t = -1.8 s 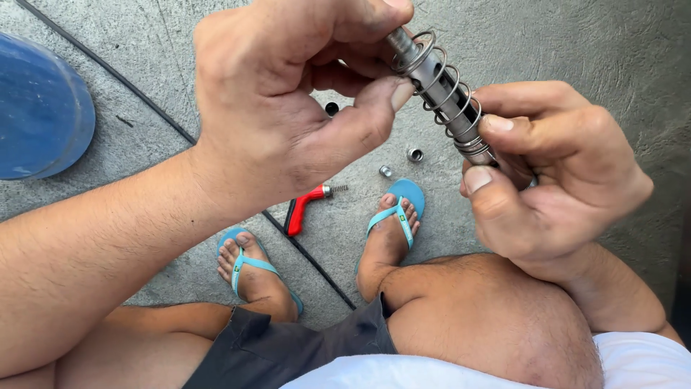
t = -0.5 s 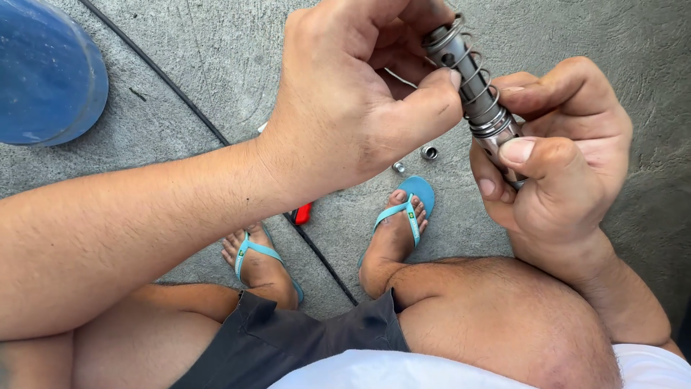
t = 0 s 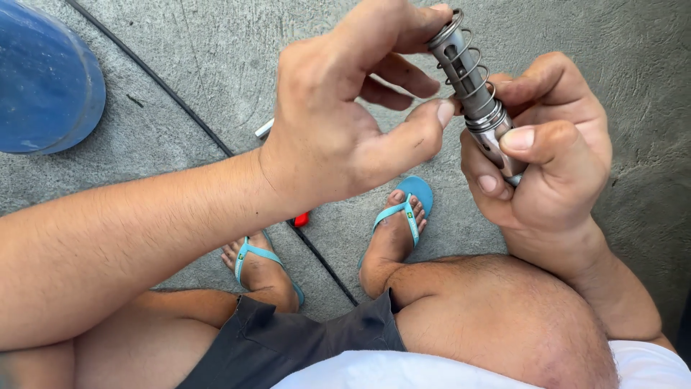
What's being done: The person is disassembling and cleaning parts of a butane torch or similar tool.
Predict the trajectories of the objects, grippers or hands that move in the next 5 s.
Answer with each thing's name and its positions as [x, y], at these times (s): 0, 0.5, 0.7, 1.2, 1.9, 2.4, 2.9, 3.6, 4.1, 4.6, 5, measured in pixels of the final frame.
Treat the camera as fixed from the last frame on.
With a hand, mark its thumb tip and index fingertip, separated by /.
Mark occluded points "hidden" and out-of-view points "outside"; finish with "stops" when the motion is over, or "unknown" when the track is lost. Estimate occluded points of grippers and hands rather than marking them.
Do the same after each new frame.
slotted steel tube with inner rod: [465, 73] [479, 65] [470, 72] [448, 74] [418, 91] [419, 105] [412, 153] [400, 116] [419, 95] [418, 108] [412, 103]
large coil spring: [466, 68] [478, 61] [470, 65] [451, 71] [414, 88] [408, 97] [371, 131] [350, 150] [352, 145] [355, 135] [355, 135]
chrome threaded sleeve: [500, 147] [509, 145] [504, 147] [494, 143] [466, 144] [469, 151] [441, 160] [448, 139] [463, 125] [473, 154] [453, 136]
left hand: [430, 100]/[427, 29] [412, 69]/[422, 22] [413, 81]/[431, 29] [416, 98]/[416, 30] [393, 95]/[403, 57] [387, 108]/[400, 64] [398, 170]/[371, 129] [335, 160]/[340, 148] [388, 123]/[420, 49] [400, 106]/[396, 85] [406, 105]/[399, 89]
right hand: [519, 134]/[520, 97] [525, 126]/[529, 94] [520, 131]/[517, 101] [511, 127]/[497, 92] [480, 120]/[458, 103] [475, 129]/[470, 114] [457, 162]/[463, 140] [459, 141]/[460, 118] [465, 131]/[477, 104] [482, 128]/[443, 122] [437, 157]/[422, 124]

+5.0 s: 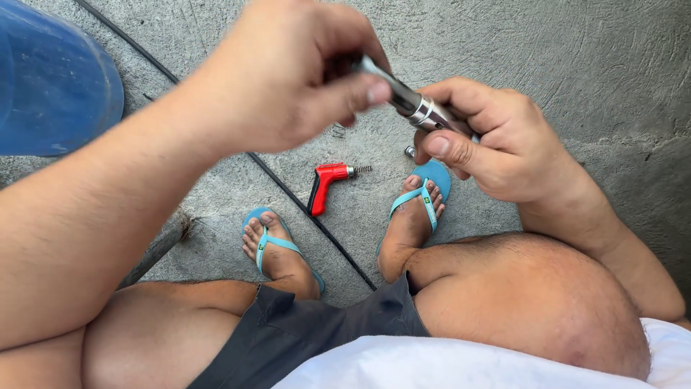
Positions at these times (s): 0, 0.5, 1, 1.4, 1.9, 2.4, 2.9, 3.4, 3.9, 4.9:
slotted steel tube with inner rod: [395, 91] [388, 64] [442, 85] [440, 108] [465, 95] [478, 81] [458, 94] [450, 132] [441, 104] [404, 57]
chrome threaded sleeve: [442, 121] [453, 107] [439, 85] [418, 95] [417, 75] [314, 68] [370, 105] [367, 105] [364, 105] [357, 41]
left hand: [385, 93]/[378, 78] [366, 54]/[370, 44] [376, 52]/[408, 43] [394, 67]/[420, 88] [380, 43]/[409, 54] [320, 9]/[336, 30] [414, 116]/[405, 112] [405, 146]/[376, 121] [403, 115]/[396, 83] [388, 47]/[409, 41]
right hand: [426, 144]/[411, 112] [436, 127]/[431, 89] [438, 114]/[497, 54] [409, 113]/[444, 76] [432, 119]/[465, 70] [493, 112]/[537, 58] [484, 123]/[543, 49] [465, 133]/[502, 123] [461, 131]/[480, 88] [421, 108]/[449, 68]

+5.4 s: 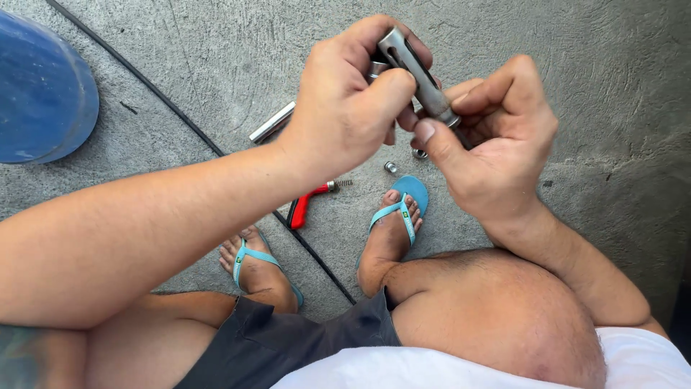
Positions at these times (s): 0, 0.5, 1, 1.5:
slotted steel tube with inner rod: [419, 78] [446, 83] [464, 90] [459, 82]
chrome threaded sleeve: [377, 71] [378, 60] [367, 69] [388, 92]
left hand: [406, 76]/[422, 62] [417, 85]/[426, 30] [423, 84]/[446, 36] [439, 89]/[458, 15]
right hand: [425, 121]/[475, 102] [457, 129]/[512, 119] [457, 131]/[522, 113] [476, 123]/[513, 116]

